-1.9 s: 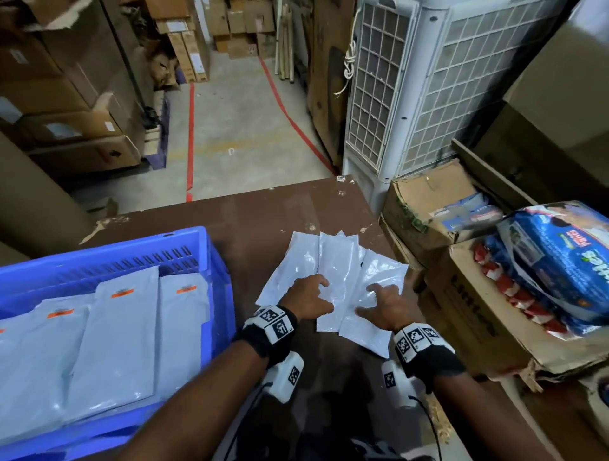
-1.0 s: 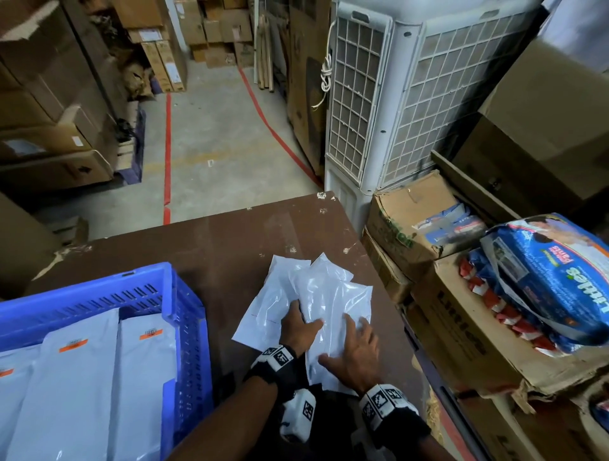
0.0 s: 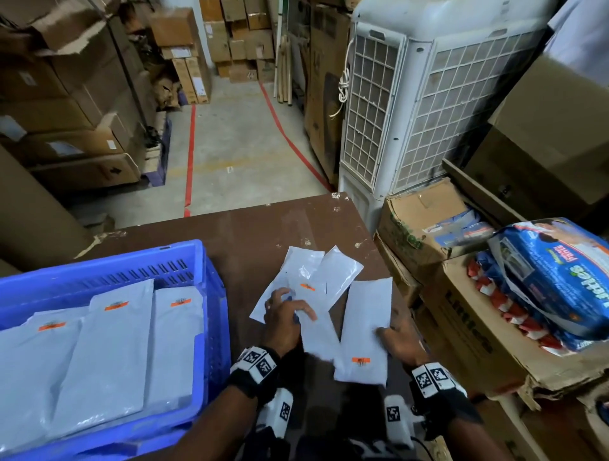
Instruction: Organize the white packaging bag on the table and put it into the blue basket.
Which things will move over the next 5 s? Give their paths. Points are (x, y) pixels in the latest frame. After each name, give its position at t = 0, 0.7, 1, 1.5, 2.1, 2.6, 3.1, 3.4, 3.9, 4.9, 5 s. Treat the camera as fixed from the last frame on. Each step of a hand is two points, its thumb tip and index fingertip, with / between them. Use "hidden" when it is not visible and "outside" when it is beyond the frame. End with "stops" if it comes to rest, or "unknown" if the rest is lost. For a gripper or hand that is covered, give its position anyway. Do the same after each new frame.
white packaging bag with orange label: (365, 331) (391, 328) (383, 334) (381, 335) (365, 361) (375, 345) (347, 297) (280, 267) (113, 293) (18, 380) (18, 380)
white packaging bag with orange label: (312, 318) (295, 332) (293, 333) (298, 337) (297, 345) (303, 327) (277, 257) (194, 236) (19, 295) outside outside
left hand: (300, 324)/(313, 320) (284, 353)/(285, 340) (299, 347)/(280, 322) (321, 374)/(300, 328) (322, 370)/(290, 323) (322, 341)/(293, 301) (297, 285)/(271, 247) (210, 268)/(178, 227) (27, 313)/outside outside outside
right hand: (372, 331)/(382, 311) (379, 344)/(413, 324) (360, 358)/(364, 355) (374, 364)/(387, 315) (345, 382)/(372, 335) (356, 353)/(379, 320) (328, 311)/(355, 275) (257, 285)/(285, 245) (75, 316)/(120, 264) outside/(23, 351) outside/(14, 337)

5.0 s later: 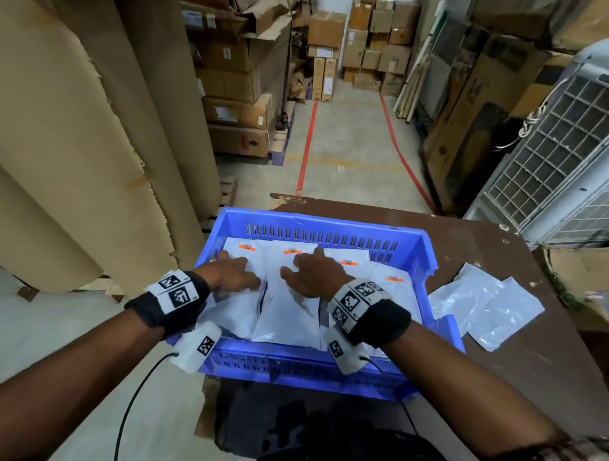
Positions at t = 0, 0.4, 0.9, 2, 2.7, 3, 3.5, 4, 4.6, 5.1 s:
white packaging bag with orange label: (238, 288) (239, 289) (246, 268) stops
white packaging bag with orange label: (462, 297) (462, 297) (462, 297) (462, 297) (481, 295) (467, 296) (472, 275) (462, 295) (481, 349) (478, 335)
white packaging bag with orange label: (504, 314) (504, 314) (504, 314) (504, 314) (504, 314) (504, 313) (494, 312) (525, 318) (543, 358) (544, 361)
left hand: (258, 285)/(245, 259) (228, 324)/(252, 260) (232, 326)/(253, 267) (484, 284)/(478, 272) (501, 321)/(488, 298) (482, 319)/(476, 285) (465, 291)/(455, 285) (456, 300)/(459, 299) (472, 334)/(470, 336) (502, 365)/(489, 324)
right hand: (281, 272)/(298, 261) (281, 324)/(286, 261) (281, 326)/(286, 266) (502, 304)/(499, 288) (528, 342)/(525, 317) (513, 338)/(505, 297) (506, 329)/(501, 297) (541, 321)/(538, 321) (570, 333)/(558, 346) (541, 372)/(550, 361)

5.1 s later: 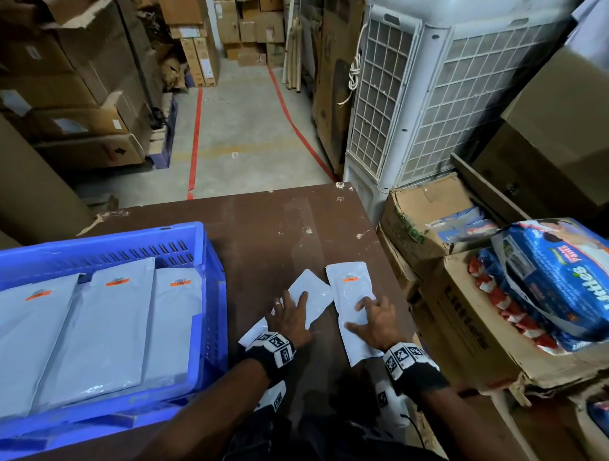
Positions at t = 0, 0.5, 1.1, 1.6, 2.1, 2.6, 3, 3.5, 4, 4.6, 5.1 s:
white packaging bag with orange label: (290, 309) (285, 312) (297, 311) (296, 310) (299, 309) (298, 310) (293, 309) (308, 277) (240, 243) (46, 273) (79, 323)
white packaging bag with orange label: (357, 312) (365, 312) (358, 311) (359, 311) (360, 309) (352, 313) (358, 315) (365, 286) (316, 262) (143, 257) (148, 300)
left hand: (314, 331)/(304, 293) (300, 323)/(304, 311) (324, 331)/(315, 297) (328, 324)/(310, 297) (328, 330)/(318, 302) (331, 330)/(307, 290) (313, 325)/(307, 290) (324, 291)/(320, 265) (249, 261)/(250, 226) (67, 295)/(50, 254) (96, 333)/(84, 288)
right hand: (347, 326)/(359, 310) (361, 324)/(373, 304) (347, 324)/(359, 296) (339, 325)/(354, 292) (337, 317)/(352, 291) (336, 328)/(352, 293) (340, 328)/(363, 294) (349, 296)/(374, 270) (298, 275)/(327, 244) (120, 281)/(160, 234) (123, 316)/(166, 281)

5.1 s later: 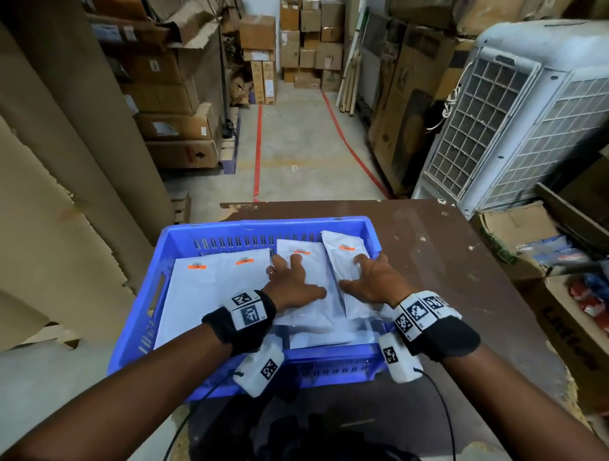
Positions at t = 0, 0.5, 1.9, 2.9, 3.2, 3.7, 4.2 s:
white packaging bag with orange label: (304, 285) (308, 291) (302, 302) stops
white packaging bag with orange label: (352, 274) (353, 293) (347, 286) stops
left hand: (326, 294)/(297, 259) (317, 313)/(318, 252) (256, 330)/(261, 267) (269, 329)/(266, 267) (203, 323)/(219, 252) (194, 341)/(213, 266) (201, 352)/(214, 275)
right hand: (340, 284)/(358, 261) (353, 289)/(347, 259) (294, 324)/(280, 262) (297, 330)/(282, 267) (266, 312)/(272, 269) (265, 309)/(251, 246) (252, 312)/(236, 274)

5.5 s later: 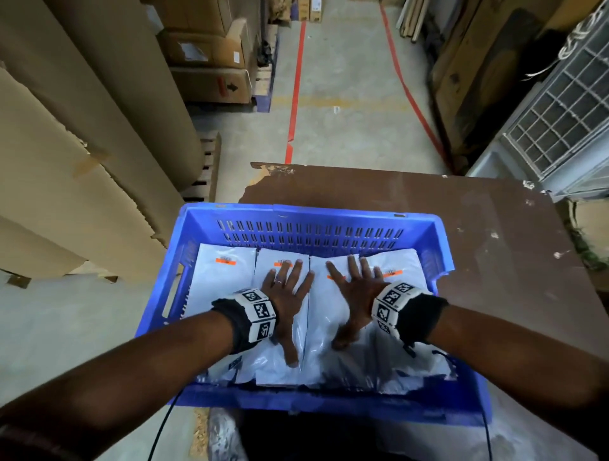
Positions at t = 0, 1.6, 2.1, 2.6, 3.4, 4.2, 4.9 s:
white packaging bag with orange label: (404, 314) (404, 314) (404, 314) (393, 327) (387, 325) (391, 319) (391, 319)

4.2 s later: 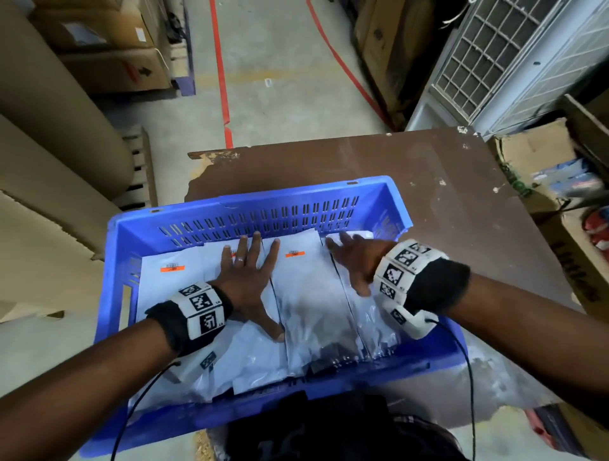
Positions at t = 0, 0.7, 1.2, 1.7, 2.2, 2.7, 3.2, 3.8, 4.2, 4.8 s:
left hand: (284, 340)/(274, 241) (269, 353)/(255, 253) (187, 359)/(198, 248) (203, 369)/(194, 268) (199, 357)/(195, 259) (209, 368)/(199, 263) (331, 325)/(310, 252) (333, 332)/(319, 260) (327, 346)/(324, 252) (329, 352)/(323, 257)
right hand: (364, 290)/(328, 232) (315, 338)/(281, 255) (242, 344)/(229, 255) (253, 354)/(229, 267) (253, 350)/(224, 262) (256, 349)/(226, 262) (341, 308)/(336, 227) (345, 317)/(334, 248) (367, 325)/(336, 244) (362, 332)/(336, 249)

